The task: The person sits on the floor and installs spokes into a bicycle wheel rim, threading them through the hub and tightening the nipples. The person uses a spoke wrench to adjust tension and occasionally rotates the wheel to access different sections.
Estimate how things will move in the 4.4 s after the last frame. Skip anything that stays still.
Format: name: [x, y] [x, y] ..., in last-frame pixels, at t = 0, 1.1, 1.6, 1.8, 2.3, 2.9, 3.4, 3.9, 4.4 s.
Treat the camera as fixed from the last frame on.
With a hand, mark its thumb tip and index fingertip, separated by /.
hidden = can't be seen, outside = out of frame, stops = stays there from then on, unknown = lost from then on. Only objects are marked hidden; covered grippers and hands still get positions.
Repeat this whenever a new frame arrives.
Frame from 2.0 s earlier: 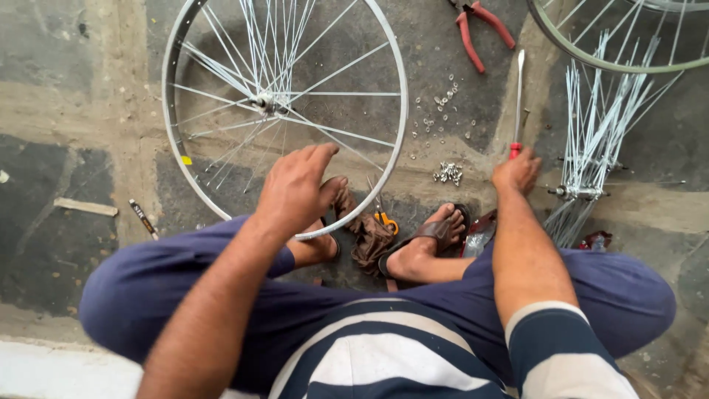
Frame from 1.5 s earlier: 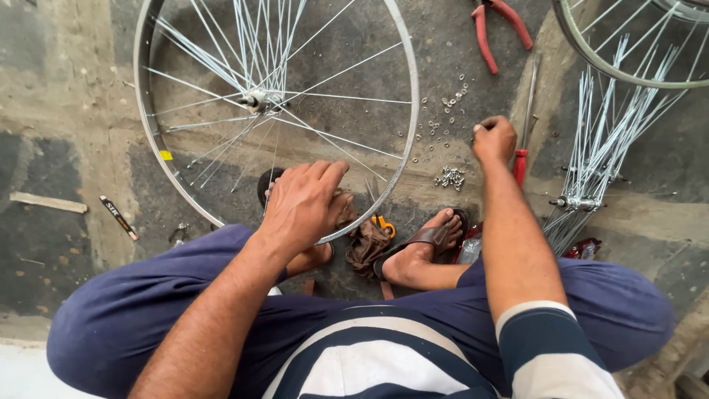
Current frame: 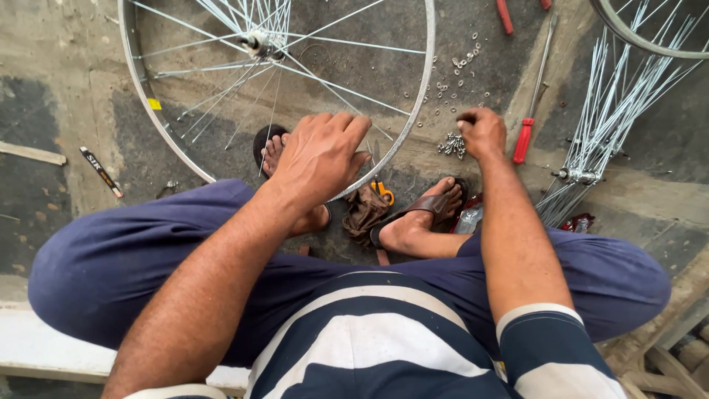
silver spoked bicycle wheel: [271, 53] [271, 53] [284, 71] [296, 51] [299, 46] [299, 38] [301, 35] [297, 33] [310, 33]
left hand: [364, 158]/[362, 128] [357, 158]/[348, 133] [371, 119]/[339, 106] [399, 106]/[385, 105] [416, 120]/[417, 122] [437, 104]/[435, 109] [434, 107]/[434, 114] [434, 114]/[429, 104] [429, 116]/[413, 101]
right hand: [460, 125]/[459, 119] [438, 126]/[439, 124] [440, 149]/[437, 136] [428, 150]/[430, 141] [447, 124]/[452, 114] [440, 125]/[454, 111] [439, 125]/[452, 114] [441, 128]/[443, 118] [435, 130]/[436, 122]

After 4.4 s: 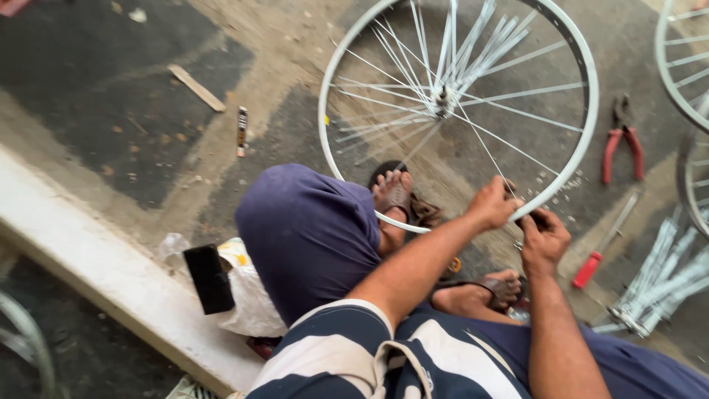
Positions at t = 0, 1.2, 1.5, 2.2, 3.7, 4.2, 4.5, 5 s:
silver spoked bicycle wheel: [454, 105] [448, 107] [447, 109] [443, 106] [455, 122] [459, 114] stops
left hand: [522, 202]/[508, 186] [517, 201]/[498, 190] [515, 201]/[498, 189] [508, 195]/[486, 184] [518, 100]/[513, 99] [319, 46]/[313, 44] [313, 52]/[314, 49] [312, 51]/[313, 45]
right hand: [526, 214]/[529, 208] [517, 215]/[521, 210] [513, 216]/[521, 208] [502, 216]/[512, 204] [515, 225]/[523, 224] [521, 219]/[527, 221] [519, 221]/[524, 224] [513, 221]/[520, 226]

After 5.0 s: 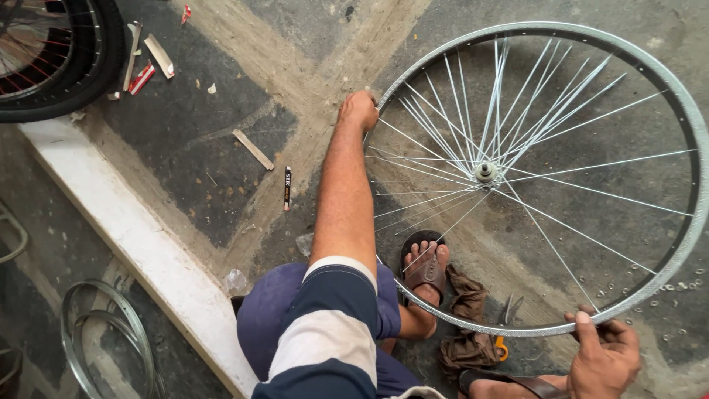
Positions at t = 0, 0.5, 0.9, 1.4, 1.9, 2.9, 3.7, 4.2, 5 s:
silver spoked bicycle wheel: [521, 177] [517, 189] [521, 188] [515, 190] [511, 188] [494, 192] [482, 192] [487, 190] [477, 189]
left hand: [372, 111]/[375, 105] [431, 79]/[429, 68] [439, 62]/[451, 54] [436, 66]/[445, 54] [483, 44]/[495, 35] [521, 49]/[542, 44] [599, 78]/[593, 89] [614, 79]/[597, 90] [634, 136]/[636, 133]
right hand: [584, 315]/[595, 322] [581, 319]/[595, 326] [580, 321]/[594, 327] [576, 320]/[592, 326] [574, 318]/[591, 323] [563, 316]/[577, 315] [549, 312]/[562, 307] [552, 313]/[563, 309] [556, 310]/[570, 301]

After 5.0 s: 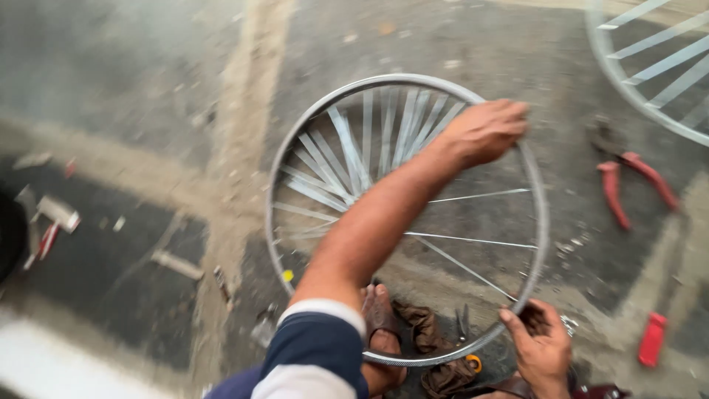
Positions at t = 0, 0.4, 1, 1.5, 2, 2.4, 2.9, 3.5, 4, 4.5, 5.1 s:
silver spoked bicycle wheel: [404, 219] [409, 193] [418, 194] [422, 203] [417, 219] [417, 219] [416, 220] [412, 229] [407, 231] [401, 235] [375, 238]
right hand: [507, 316]/[518, 302] [517, 301]/[535, 299] [524, 310]/[545, 301] [528, 311]/[552, 305] [529, 318]/[551, 312] [531, 319]/[549, 311] [531, 323]/[542, 314] [528, 329]/[540, 317] [523, 330]/[544, 317] [514, 337]/[535, 319] [445, 312]/[456, 295]

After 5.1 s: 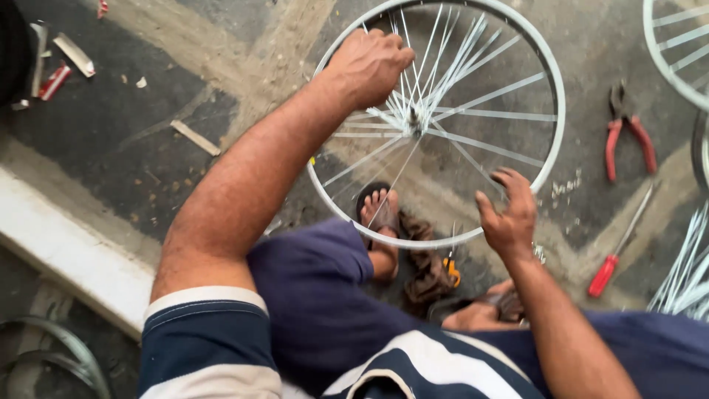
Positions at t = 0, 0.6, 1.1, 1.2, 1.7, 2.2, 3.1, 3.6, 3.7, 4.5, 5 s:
silver spoked bicycle wheel: [430, 120] [419, 115] [410, 126] [408, 126] [424, 123] [423, 121] [406, 136] [403, 126] [405, 122] [419, 122] [401, 131]
left hand: [390, 70]/[394, 65] [406, 170]/[390, 138] [372, 157]/[373, 142] [374, 161]/[373, 152] [359, 169]/[350, 159] [459, 180]/[454, 173] [415, 185]/[408, 185] [400, 142]/[407, 144] [389, 135]/[398, 135] [428, 162]/[429, 170] [458, 199]/[453, 190]
right hand: [480, 195]/[495, 176] [477, 261]/[486, 232] [477, 241]/[500, 220] [474, 237]/[490, 221] [482, 221]/[499, 215] [485, 221]/[501, 210] [458, 242]/[470, 215] [445, 249]/[445, 212] [444, 250]/[443, 214] [450, 248]/[451, 212] [458, 254]/[467, 214]

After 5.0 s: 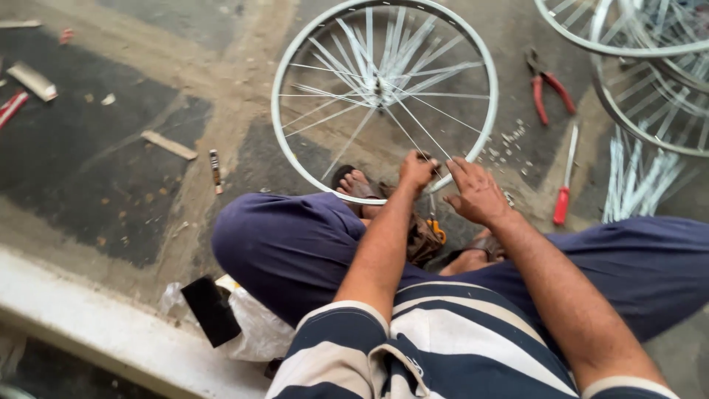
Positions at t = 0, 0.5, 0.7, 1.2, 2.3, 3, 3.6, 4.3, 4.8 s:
silver spoked bicycle wheel: [382, 98] [381, 97] [387, 93] [383, 88] [381, 93] [383, 104] [385, 103] [398, 101] [396, 103]
left hand: [434, 160]/[428, 154] [445, 142]/[441, 139] [452, 153]/[446, 154] [457, 158]/[449, 162] [472, 153]/[466, 156] [475, 156]/[468, 159] [477, 154]/[474, 159] [486, 157]/[478, 161] [484, 153]/[480, 155]
right hand: [448, 197]/[451, 160] [455, 205]/[454, 167] [459, 210]/[454, 185] [543, 133]/[547, 125] [535, 134]/[538, 128] [513, 192]/[521, 192] [518, 159]/[518, 157] [524, 161]/[523, 152] [499, 168]/[508, 159]

